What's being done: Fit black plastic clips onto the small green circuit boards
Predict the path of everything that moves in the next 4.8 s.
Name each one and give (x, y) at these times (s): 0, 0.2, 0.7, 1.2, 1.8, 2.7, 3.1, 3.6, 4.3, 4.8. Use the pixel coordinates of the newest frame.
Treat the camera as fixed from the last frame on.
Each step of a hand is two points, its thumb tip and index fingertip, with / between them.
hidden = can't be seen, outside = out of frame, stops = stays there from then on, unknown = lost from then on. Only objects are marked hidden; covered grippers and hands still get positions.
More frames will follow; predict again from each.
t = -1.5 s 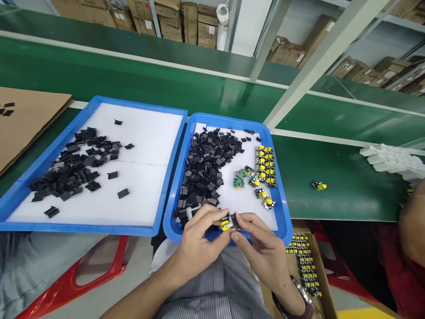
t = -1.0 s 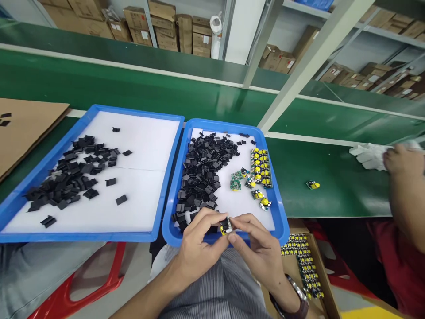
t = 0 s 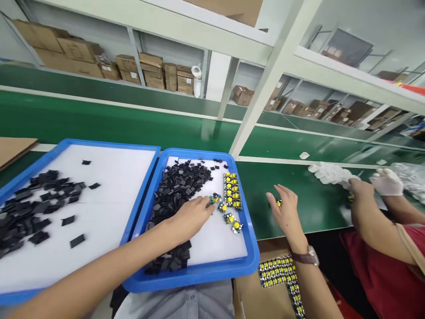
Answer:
green circuit board with yellow part: (211, 202) (204, 208) (167, 237) (187, 250) (194, 251) (194, 254) (193, 253) (196, 254) (194, 251) (207, 251)
black plastic clip: hidden hidden hidden (200, 250) (200, 251) (200, 252) (198, 253) (200, 254) (203, 250) (216, 248)
left hand: (205, 213)/(217, 209) (203, 216)/(213, 202) (170, 246)/(174, 221) (187, 259)/(196, 240) (192, 259)/(199, 244) (190, 264)/(198, 244) (189, 262)/(199, 244) (191, 264)/(202, 246) (192, 260)/(200, 241) (211, 264)/(214, 248)
right hand: (267, 195)/(270, 187) (227, 228)/(220, 217) (197, 250)/(185, 250) (205, 253)/(200, 250) (203, 254)/(201, 253) (204, 255)/(202, 256) (204, 258)/(200, 258) (203, 255)/(202, 259) (203, 251)/(203, 244) (219, 250)/(219, 243)

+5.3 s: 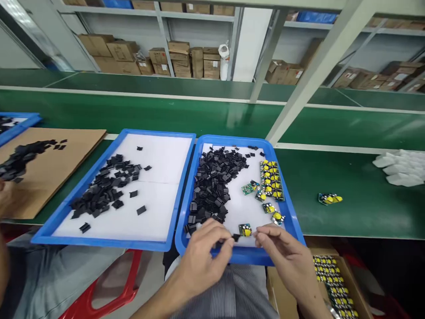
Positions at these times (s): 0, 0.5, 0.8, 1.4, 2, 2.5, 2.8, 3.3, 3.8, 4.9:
green circuit board with yellow part: (245, 230) (245, 230) (274, 214) (239, 212) (207, 220) (205, 222) (203, 223) (228, 229) (223, 246) (234, 227)
black plastic clip: hidden hidden hidden hidden hidden (229, 232) (241, 221) (241, 229) (236, 247) (257, 235)
left hand: (229, 240)/(230, 250) (220, 231)/(222, 238) (251, 237)/(252, 244) (239, 220)/(244, 201) (213, 229)/(205, 207) (209, 232)/(203, 210) (211, 232)/(205, 210) (232, 234)/(242, 226) (227, 252)/(232, 257) (229, 225)/(236, 217)
right hand: (259, 237)/(256, 233) (246, 234)/(241, 223) (273, 219)/(270, 206) (261, 227)/(262, 214) (245, 236)/(235, 232) (234, 235)/(228, 237) (243, 224)/(238, 227) (244, 234)/(244, 238) (240, 258)/(237, 246) (263, 241)/(263, 237)

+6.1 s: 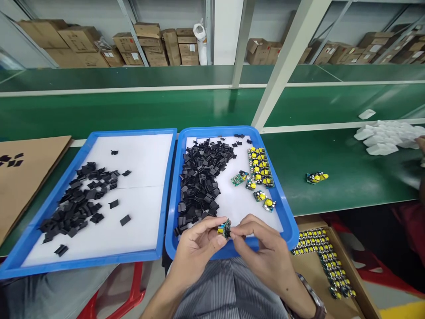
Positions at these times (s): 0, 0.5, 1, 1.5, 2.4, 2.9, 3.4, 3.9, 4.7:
green circuit board with yellow part: (224, 229) (224, 229) (228, 233) (228, 235) (228, 238) (230, 238) (229, 235) stops
left hand: (225, 237)/(225, 221) (225, 236)/(227, 221) (231, 244)/(232, 223) (230, 244)/(233, 223) (230, 244)/(235, 229) (229, 245)/(235, 227) (230, 243)/(230, 223) (227, 244)/(230, 225) (226, 244)/(229, 225)
right hand: (235, 234)/(231, 237) (234, 233)/(231, 232) (238, 234)/(234, 236) (237, 235)/(235, 241) (239, 236)/(236, 243) (239, 236)/(236, 241) (239, 234)/(232, 233) (238, 235)/(235, 239) (234, 232)/(233, 232)

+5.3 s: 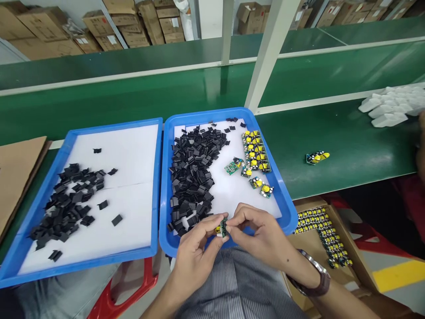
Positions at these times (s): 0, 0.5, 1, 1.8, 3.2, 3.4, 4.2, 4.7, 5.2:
green circuit board with yellow part: (221, 229) (220, 230) (222, 239) (218, 242) (220, 252) (241, 231) (308, 156) (331, 158) hidden
green circuit board with yellow part: (232, 167) (232, 167) (232, 167) (232, 167) (232, 167) (232, 167) (232, 167) (231, 165) (197, 174)
black plastic clip: (225, 228) (225, 228) (233, 234) (232, 233) (229, 246) hidden hidden hidden hidden
left hand: (222, 237)/(225, 220) (222, 238)/(226, 220) (225, 241)/(231, 224) (227, 245)/(230, 225) (225, 251)/(235, 236) (232, 233)/(244, 219) (195, 217)/(200, 205) (223, 189)/(229, 176) (200, 186)/(196, 158)
right hand: (230, 228)/(230, 233) (227, 228)/(226, 227) (233, 233)/(235, 234) (230, 236)/(240, 240) (233, 265)/(235, 235) (237, 245)/(239, 219) (314, 150)/(307, 144) (286, 171)/(280, 158) (227, 205)/(220, 199)

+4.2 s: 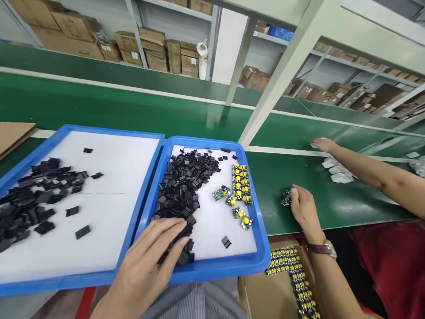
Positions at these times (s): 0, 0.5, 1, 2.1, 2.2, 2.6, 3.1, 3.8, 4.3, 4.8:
green circuit board with yellow part: (287, 198) (302, 203) hidden hidden hidden hidden hidden hidden hidden hidden
green circuit board with yellow part: (218, 194) (221, 192) (189, 197) (177, 238) (179, 238) (194, 244) (203, 249) (202, 248) (201, 253) (202, 258)
black plastic clip: hidden hidden hidden (197, 237) (200, 234) (213, 242) (211, 246) (209, 249) (207, 254) (206, 258)
left hand: (179, 240)/(187, 227) (210, 215)/(217, 203) (192, 208)/(194, 181) (182, 243)/(194, 236) (185, 245)/(197, 235) (195, 253)/(199, 240) (198, 255)/(202, 242) (200, 259)/(205, 229) (197, 262)/(205, 236) (200, 264)/(210, 245)
right hand: (291, 192)/(287, 186) (267, 207)/(264, 195) (211, 232)/(205, 225) (194, 245)/(194, 229) (199, 243)/(198, 229) (217, 243)/(212, 240) (212, 247)/(209, 243) (213, 254)/(209, 250) (214, 260)/(207, 256) (212, 261)/(205, 266)

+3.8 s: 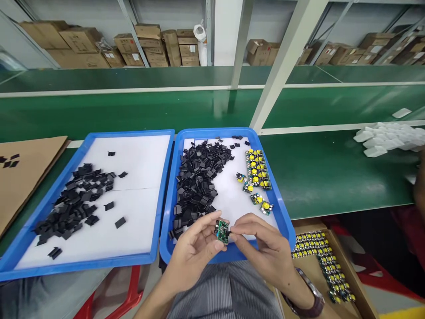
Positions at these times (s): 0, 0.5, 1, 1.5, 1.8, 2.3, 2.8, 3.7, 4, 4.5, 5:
green circuit board with yellow part: (222, 231) (220, 237) (220, 242) (220, 239) (223, 247) (216, 243) (217, 244) (214, 250) (212, 248) (212, 247) (216, 245)
black plastic clip: (229, 232) (228, 237) (227, 240) (227, 237) (227, 239) (227, 241) stops
left hand: (222, 241)/(223, 214) (220, 244)/(224, 220) (222, 246)/(230, 228) (225, 248)/(229, 223) (224, 249)/(233, 231) (223, 248)/(226, 232) (223, 248)/(230, 232) (225, 253)/(231, 239) (224, 249)/(231, 236) (228, 257)/(230, 234) (226, 256)/(230, 233)
right hand: (234, 237)/(229, 233) (235, 241)/(228, 238) (233, 243)/(227, 247) (230, 237)/(226, 239) (230, 239)/(229, 243) (229, 241)/(228, 240) (230, 240)/(229, 241) (232, 243)/(228, 244) (230, 241)/(228, 241) (231, 252)/(230, 239) (231, 247)/(232, 238)

